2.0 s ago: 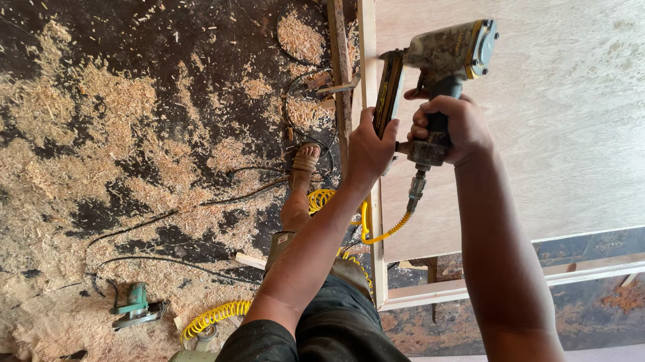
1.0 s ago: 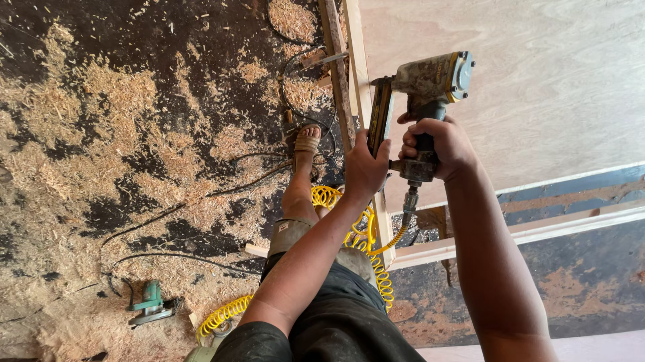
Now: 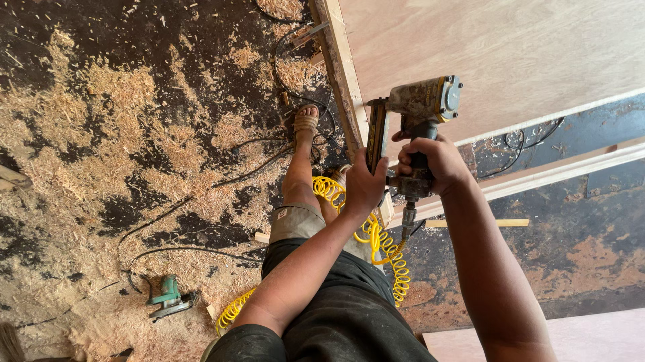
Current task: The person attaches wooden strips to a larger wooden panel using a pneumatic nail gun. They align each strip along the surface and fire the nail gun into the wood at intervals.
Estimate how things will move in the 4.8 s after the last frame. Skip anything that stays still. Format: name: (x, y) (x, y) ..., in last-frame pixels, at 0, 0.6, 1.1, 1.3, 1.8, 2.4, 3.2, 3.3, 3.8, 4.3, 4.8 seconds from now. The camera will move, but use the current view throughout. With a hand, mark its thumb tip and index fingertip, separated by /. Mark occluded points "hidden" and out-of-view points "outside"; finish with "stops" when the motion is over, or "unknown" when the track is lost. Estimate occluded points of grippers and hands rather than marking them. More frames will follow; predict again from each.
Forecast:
pneumatic nail gun: (415, 125) (423, 170) (424, 189) (425, 189) (409, 192) (381, 22) outside outside outside outside hidden
yellow coiled air hose: (373, 236) (381, 260) (379, 273) (376, 272) (354, 239) (229, 74) outside outside outside outside outside
left hand: (386, 157)/(374, 154) (394, 196)/(382, 191) (393, 214)/(382, 207) (392, 212)/(380, 207) (372, 206)/(365, 196) (239, 9)/(233, 27) outside outside outside outside outside
right hand: (409, 148)/(397, 138) (417, 190)/(411, 185) (418, 208)/(411, 200) (418, 205)/(411, 200) (404, 196)/(391, 188) (365, 26)/(371, 14) outside outside outside outside outside

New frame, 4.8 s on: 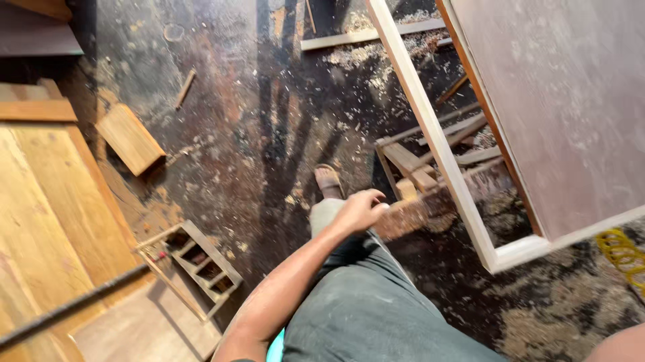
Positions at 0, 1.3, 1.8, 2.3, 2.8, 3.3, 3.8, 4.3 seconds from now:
yellow coiled air hose: (623, 256) outside outside outside outside outside outside outside
left hand: (385, 209)/(380, 197) outside outside outside outside outside outside outside
right hand: (591, 215)/(607, 224) outside outside outside outside outside unknown

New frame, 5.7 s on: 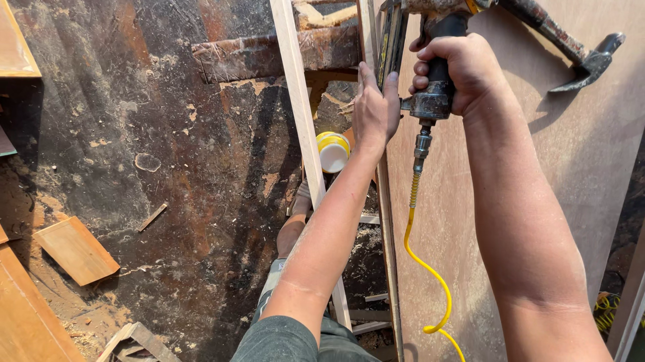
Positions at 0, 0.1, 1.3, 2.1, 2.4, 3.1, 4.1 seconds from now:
pneumatic nail gun: (433, 32) (435, 48) (439, 165) (440, 229) (440, 252) (438, 298) (436, 317)
yellow coiled air hose: (441, 302) (442, 309) outside outside outside outside outside
left hand: (393, 73)/(356, 63) (393, 85)/(359, 75) (399, 187)/(369, 170) (402, 244)/(375, 223) (403, 264)/(377, 242) (404, 307)/(381, 282) (404, 322)/(384, 296)
right hand: (425, 51)/(417, 48) (426, 66)/(417, 62) (429, 190)/(422, 178) (430, 255)/(423, 242) (431, 278)/(424, 265) (430, 324)/(424, 310) (427, 343)/(421, 326)

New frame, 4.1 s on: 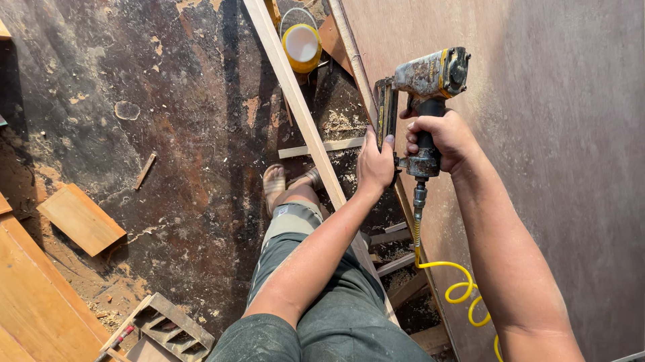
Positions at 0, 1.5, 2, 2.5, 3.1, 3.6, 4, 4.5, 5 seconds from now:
pneumatic nail gun: (423, 106) (416, 78) (413, 74) (431, 124) (439, 154) (449, 191) (458, 222) (465, 259) (471, 293)
yellow coiled air hose: (466, 292) (460, 291) (468, 297) (465, 321) (464, 333) (475, 356) outside outside outside
left hand: (389, 134)/(365, 125) (384, 104)/(359, 102) (385, 103)/(360, 102) (397, 148)/(375, 140) (407, 173)/(381, 161) (416, 210)/(393, 194) (425, 236)/(404, 217) (432, 270)/(413, 250) (440, 301)/(427, 281)
right hand: (414, 127)/(405, 117) (409, 97)/(402, 92) (407, 94)/(407, 94) (422, 146)/(415, 141) (431, 174)/(425, 170) (444, 213)/(438, 207) (451, 244)/(445, 236) (457, 283)/(452, 275) (463, 313)/(457, 304)

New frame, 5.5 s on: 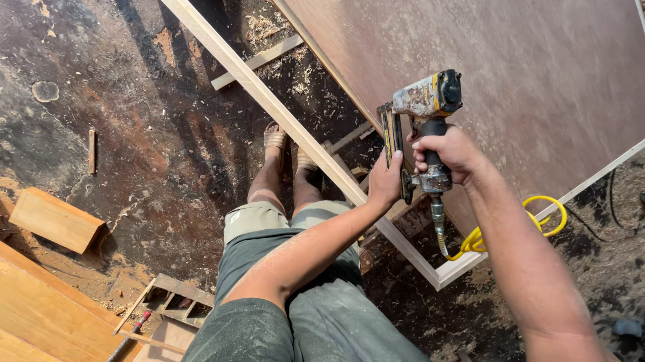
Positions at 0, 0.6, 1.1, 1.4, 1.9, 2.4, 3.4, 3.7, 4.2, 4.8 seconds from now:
pneumatic nail gun: (424, 126) (442, 153) (451, 166) (464, 172) (479, 194) (495, 214) (525, 261) (530, 269) (526, 268) (517, 275)
yellow coiled air hose: (476, 239) (534, 244) (473, 271) (483, 276) (517, 289) (519, 295) (522, 321) (527, 329) (513, 328) (485, 323)
left hand: (398, 150)/(401, 143) (413, 177)/(417, 176) (419, 186)/(420, 180) (430, 194)/(430, 190) (449, 215)/(445, 197) (468, 232)/(459, 217) (500, 276)/(473, 254) (505, 285)/(480, 263) (496, 284)/(477, 261) (447, 282)/(438, 259)
right hand: (417, 145)/(412, 142) (434, 172)/(428, 166) (440, 185)/(436, 178) (451, 195)/(446, 189) (473, 217)/(467, 214) (494, 237)/(487, 231) (521, 277)/(514, 270) (525, 282)/(517, 274) (520, 281)/(510, 272) (511, 281)/(502, 273)

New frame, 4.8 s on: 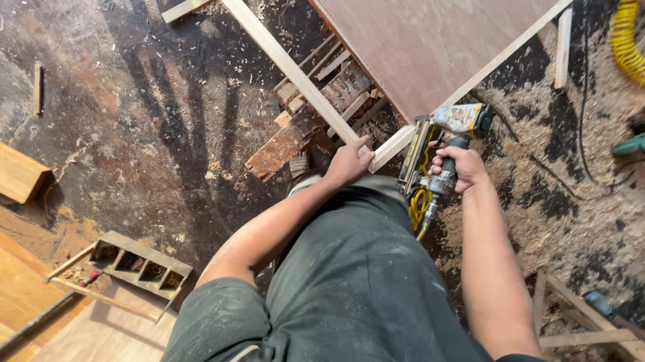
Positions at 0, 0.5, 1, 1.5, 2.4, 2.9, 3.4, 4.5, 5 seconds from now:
pneumatic nail gun: (445, 144) (451, 145) (583, 143) outside outside outside outside outside outside
yellow coiled air hose: (418, 206) (467, 207) (595, 89) outside outside outside outside outside outside
left hand: (372, 156)/(366, 139) (399, 130)/(384, 113) (405, 110)/(391, 114) (396, 97)/(372, 119) outside outside outside outside outside
right hand: (440, 150)/(432, 146) (445, 157)/(442, 154) (569, 156)/(571, 153) outside outside outside outside outside outside

